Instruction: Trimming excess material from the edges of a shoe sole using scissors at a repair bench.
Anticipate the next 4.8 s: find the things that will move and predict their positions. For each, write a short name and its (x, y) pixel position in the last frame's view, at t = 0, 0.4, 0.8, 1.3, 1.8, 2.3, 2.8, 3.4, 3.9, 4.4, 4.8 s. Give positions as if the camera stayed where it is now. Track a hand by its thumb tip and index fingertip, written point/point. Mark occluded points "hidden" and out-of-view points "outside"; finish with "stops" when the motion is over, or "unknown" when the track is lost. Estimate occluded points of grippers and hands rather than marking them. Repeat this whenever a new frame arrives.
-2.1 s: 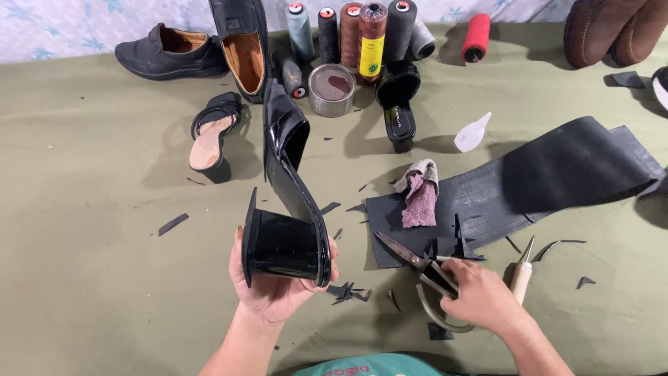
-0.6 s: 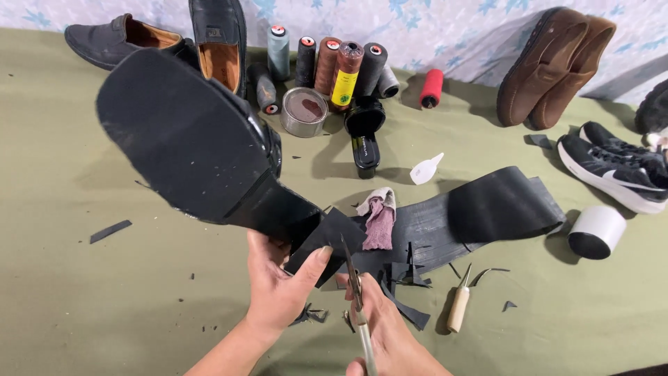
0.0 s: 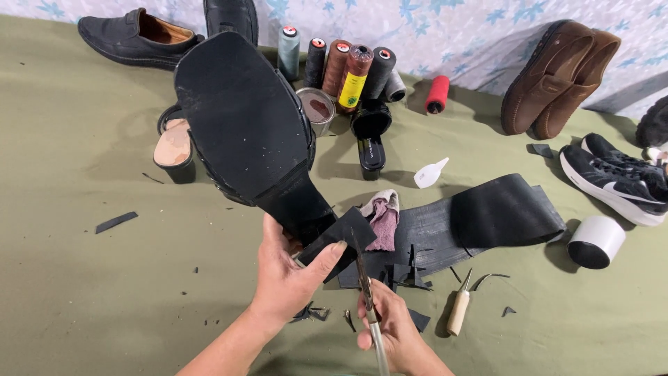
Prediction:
glossy black block-heel sandal: (266, 157) (278, 155) (282, 158) (292, 183) (296, 190) (261, 159) (267, 156) (266, 157) (263, 162) (284, 155) (294, 152)
large metal scissors: (367, 298) (369, 296) (363, 293) (361, 304) (351, 310) (360, 300) (365, 295) (367, 294) (362, 293) (374, 287) (374, 291)
left hand: (341, 244)/(307, 200) (338, 243)/(310, 207) (319, 231)/(312, 194) (263, 223)/(300, 218) (271, 229)/(307, 220) (313, 244)/(304, 203) (327, 239)/(307, 202) (329, 244)/(308, 202) (329, 241)/(307, 198) (342, 249)/(317, 200) (348, 251)/(322, 204)
right hand: (365, 337)/(366, 319) (357, 328)/(367, 320) (352, 349)/(340, 296) outside/(341, 303) outside/(347, 296) (358, 375)/(358, 286) outside/(351, 285) (408, 374)/(341, 293) (355, 367)/(355, 277) (396, 361)/(350, 283) (375, 372)/(359, 289)

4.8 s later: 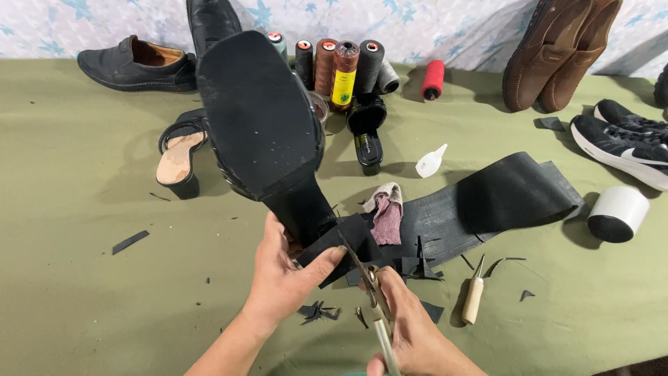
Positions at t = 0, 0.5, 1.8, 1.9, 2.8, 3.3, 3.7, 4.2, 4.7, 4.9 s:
glossy black block-heel sandal: (277, 159) (283, 159) (420, 317) (409, 301) (318, 180) (332, 178) (340, 179) (323, 175) (307, 171) (261, 163)
large metal scissors: (371, 287) (373, 286) hidden hidden (384, 305) (384, 302) (384, 298) (380, 296) (384, 294) (382, 269)
left hand: (339, 250)/(311, 207) (343, 253)/(314, 206) (326, 280)/(332, 252) (344, 297)/(342, 251) (362, 290)/(322, 235) (358, 284)/(322, 239) (362, 286)/(325, 241) (356, 279)/(321, 232) (350, 275)/(317, 232) (333, 274)/(307, 216)
right hand: (372, 367)/(359, 286) (376, 338)/(373, 314) (374, 365)/(377, 264) (374, 367)/(377, 267) (364, 320)/(385, 312) (370, 354)/(390, 309) (384, 331)/(378, 305) (376, 313)/(380, 312) (379, 319)/(373, 311) (366, 285)/(392, 288)

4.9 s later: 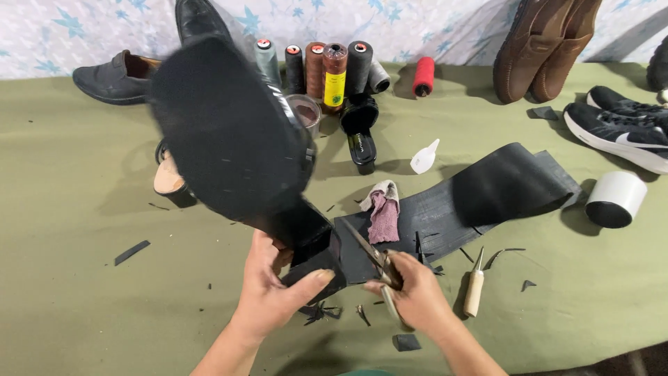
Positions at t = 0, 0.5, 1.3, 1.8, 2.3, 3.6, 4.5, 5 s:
glossy black block-heel sandal: (250, 167) (203, 173) (210, 238) (221, 293) (236, 274) (348, 270) (344, 291) (343, 291)
large metal scissors: (380, 266) (376, 274) (384, 300) stops
left hand: (327, 273)/(299, 217) (286, 264)/(272, 190) (305, 300)/(288, 226) (301, 320)/(298, 256) (305, 324)/(313, 231) (340, 301)/(364, 242) (360, 296)/(362, 248) (359, 295)/(362, 248)
right hand: (365, 283)/(390, 285) (379, 288)/(389, 272) (321, 303)/(347, 225) (334, 334)/(348, 292) (335, 328)/(356, 285) (353, 289)/(351, 216) (380, 270)/(389, 251) (380, 275)/(387, 255)

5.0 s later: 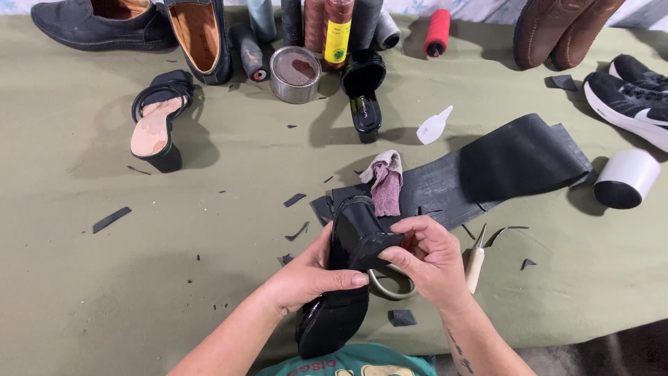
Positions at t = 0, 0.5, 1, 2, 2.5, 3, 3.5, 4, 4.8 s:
glossy black block-heel sandal: (344, 269) (344, 268) (345, 268) (347, 271) (351, 270) (347, 259) (319, 203) (376, 172) (389, 174)
left hand: (363, 276)/(366, 223) (367, 283)/(369, 228) (368, 283)/(371, 230) (372, 288)/(370, 232) (371, 285)/(363, 229) (348, 296)/(339, 219) (313, 245)/(367, 252) (322, 258)/(315, 212) (346, 283)/(352, 249)
right hand: (384, 253)/(393, 232) (389, 262)/(398, 243) (389, 264)/(400, 244) (387, 273)/(400, 252) (382, 276)/(394, 255) (416, 312)/(399, 241) (386, 267)/(347, 206) (407, 300)/(387, 194) (431, 278)/(377, 220)

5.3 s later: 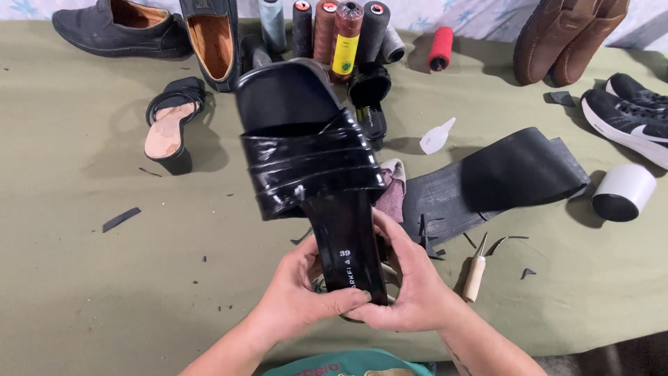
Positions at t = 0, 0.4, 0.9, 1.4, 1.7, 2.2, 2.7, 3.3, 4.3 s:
glossy black block-heel sandal: (324, 188) (307, 196) (222, 194) (219, 197) (207, 205) (234, 209) (239, 214) (241, 215) (236, 206)
large metal scissors: (388, 276) (388, 276) (388, 276) (380, 251) (382, 264) (374, 271) (379, 263) (376, 261) (384, 268)
left hand: (365, 296)/(359, 238) (362, 299)/(363, 239) (298, 277)/(292, 218) (228, 235)/(266, 195) (225, 247)/(262, 198) (256, 252)/(289, 201) (269, 261)/(294, 208) (271, 265)/(303, 208) (287, 268)/(305, 211)
right hand: (348, 306)/(364, 206) (351, 307)/(373, 219) (370, 275)/(382, 214) (396, 278)/(392, 253) (387, 286)/(380, 284) (365, 272)/(343, 263) (361, 327)/(334, 266) (363, 323)/(329, 258) (379, 321)/(368, 299)

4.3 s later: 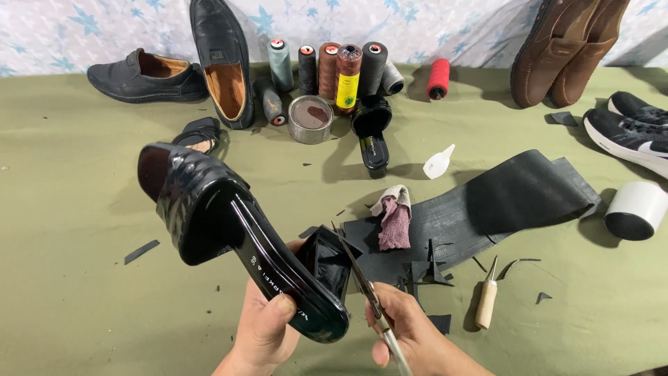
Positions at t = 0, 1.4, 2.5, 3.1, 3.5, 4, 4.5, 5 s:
glossy black block-heel sandal: (245, 240) (269, 229) (282, 228) (285, 233) (291, 239) (294, 240) (300, 246) (308, 279)
large metal scissors: (373, 299) (381, 300) (386, 301) (379, 306) (386, 313) (380, 309) (388, 326) outside
left hand: (291, 298)/(310, 243) (318, 301)/(323, 277) (335, 314)/(306, 314) (332, 314)/(328, 309) (336, 316)/(337, 309) (336, 310)/(330, 303) (331, 302)/(338, 299) (338, 357)/(344, 340)
right hand: (382, 350)/(375, 328) (385, 345)/(381, 321) (404, 358)/(371, 317) (372, 322)/(382, 332) (384, 372)/(351, 306) (379, 322)/(379, 328) (381, 352)/(358, 319) outside/(363, 345)

